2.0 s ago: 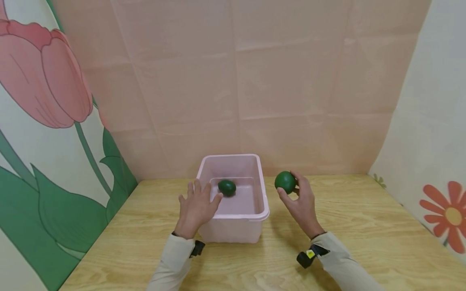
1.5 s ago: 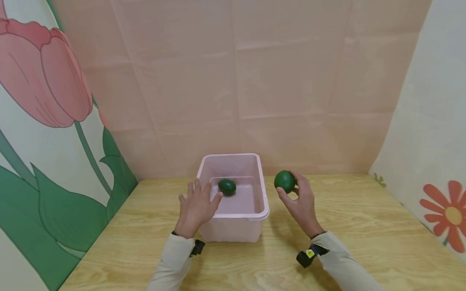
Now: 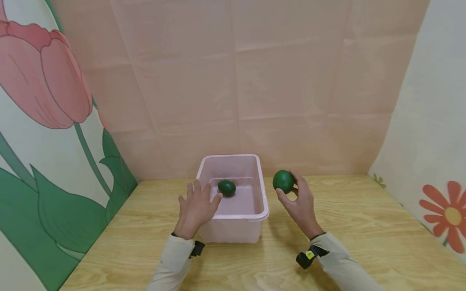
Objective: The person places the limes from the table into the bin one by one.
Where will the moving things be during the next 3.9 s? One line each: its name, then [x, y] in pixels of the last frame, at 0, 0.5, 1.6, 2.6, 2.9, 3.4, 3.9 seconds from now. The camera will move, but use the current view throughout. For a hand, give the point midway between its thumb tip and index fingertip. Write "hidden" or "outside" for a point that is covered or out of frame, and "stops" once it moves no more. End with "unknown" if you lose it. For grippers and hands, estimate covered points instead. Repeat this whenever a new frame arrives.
green lime: [283, 182] [282, 182] [279, 182] [276, 183] [274, 183] stops
right hand: [292, 180] [291, 181] [287, 182] [286, 183] [284, 183] [282, 184] [281, 185]

